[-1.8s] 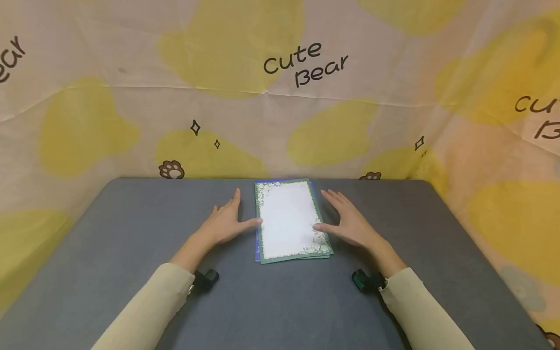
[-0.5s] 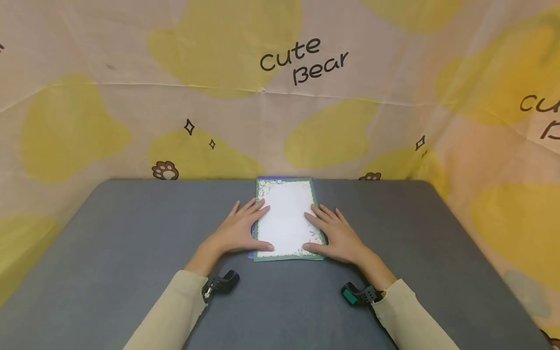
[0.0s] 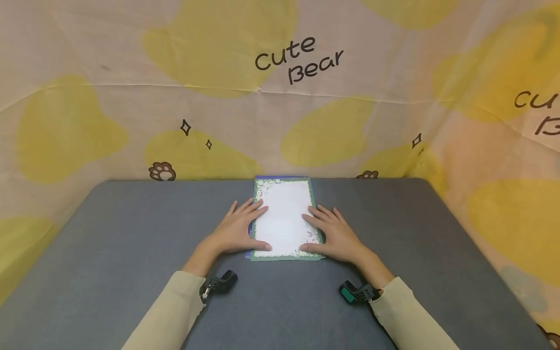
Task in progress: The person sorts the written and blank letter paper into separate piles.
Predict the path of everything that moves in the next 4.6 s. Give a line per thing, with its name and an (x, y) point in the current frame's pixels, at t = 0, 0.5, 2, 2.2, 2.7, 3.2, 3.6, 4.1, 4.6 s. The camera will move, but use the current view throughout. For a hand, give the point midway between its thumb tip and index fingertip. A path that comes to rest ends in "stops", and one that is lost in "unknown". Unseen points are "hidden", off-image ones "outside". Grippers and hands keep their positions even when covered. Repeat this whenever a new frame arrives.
green-bordered letter paper: (285, 218) (286, 218) (289, 219) (290, 220) (291, 214) (297, 217) (298, 223) (303, 216) (320, 214)
left hand: (267, 227) (266, 226) (264, 221) (265, 221) (264, 217) (273, 222) (272, 218) (269, 201) (290, 206)
right hand: (299, 232) (301, 230) (309, 218) (310, 223) (319, 206) (323, 204) (324, 204) (329, 201) (344, 201)

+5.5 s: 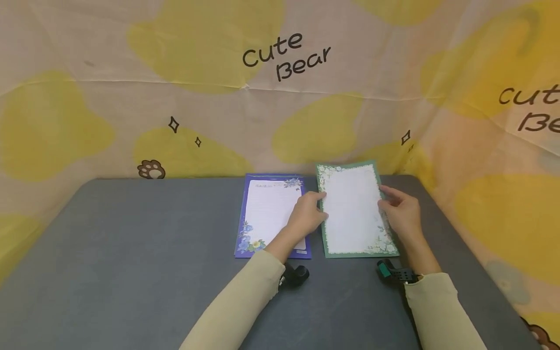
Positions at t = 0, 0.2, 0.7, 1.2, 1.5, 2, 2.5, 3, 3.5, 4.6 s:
left hand: (322, 204) (323, 206) (322, 210) (323, 213) (328, 205) (272, 204) (256, 214) stops
right hand: (377, 194) (377, 198) (375, 204) (370, 206) (368, 205) (367, 204) (368, 204) (321, 204) (288, 224) (299, 206)

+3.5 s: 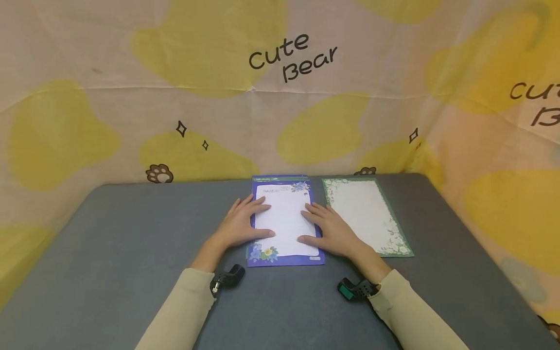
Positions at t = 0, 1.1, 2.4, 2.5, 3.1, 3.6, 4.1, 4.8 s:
blue-bordered written letter paper: (284, 222) (284, 220) (291, 210) (292, 210) (276, 209) (245, 209) (224, 214) (214, 219)
left hand: (269, 220) (268, 217) (265, 203) (266, 203) (247, 199) (215, 201) (196, 207) (186, 212)
right hand: (296, 226) (307, 207) (314, 199) (314, 200) (299, 203) (269, 204) (246, 210) (237, 218)

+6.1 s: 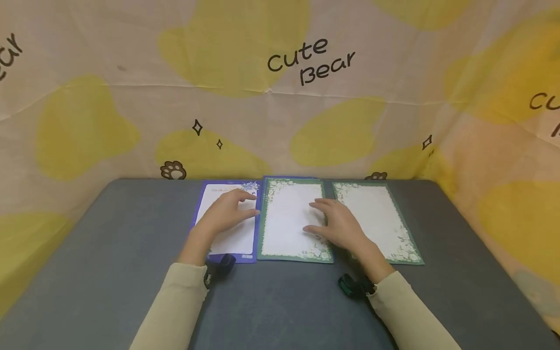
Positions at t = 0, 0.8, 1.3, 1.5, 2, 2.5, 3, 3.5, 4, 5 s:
green-bordered letter paper: (294, 219) (296, 221) (295, 221) (296, 219) (295, 211) (298, 214) (298, 208) (298, 206) (304, 209) (349, 208)
left hand: (254, 205) (278, 219) (278, 220) (277, 219) (277, 214) (278, 211) (269, 197) (270, 197) (273, 197) (316, 197)
right hand: (303, 218) (302, 227) (303, 224) (304, 221) (316, 199) (316, 201) (319, 198) (320, 198) (325, 194) (369, 191)

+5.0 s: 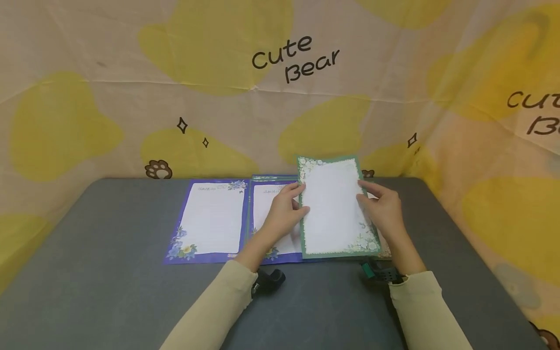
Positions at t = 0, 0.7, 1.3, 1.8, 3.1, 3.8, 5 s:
green-bordered letter paper: (334, 206) (363, 214) (359, 219) stops
left hand: (303, 195) (334, 204) (331, 220) (337, 213) (261, 219) (262, 220) (255, 203)
right hand: (355, 189) (385, 196) (380, 207) (378, 207) (295, 224) (305, 207) (309, 205)

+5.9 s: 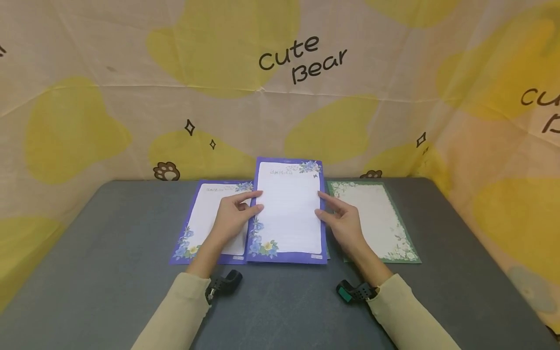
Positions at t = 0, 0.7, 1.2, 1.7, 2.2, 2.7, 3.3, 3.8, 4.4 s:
blue-bordered written letter paper: (289, 209) (269, 202) (234, 204) (219, 215) (219, 219) stops
left hand: (259, 199) (238, 193) (202, 195) (189, 208) (192, 212) (207, 201) (264, 210) (269, 220) (269, 214)
right hand: (314, 201) (296, 195) (260, 198) (243, 207) (244, 211) (274, 208) (302, 218) (300, 224) (314, 199)

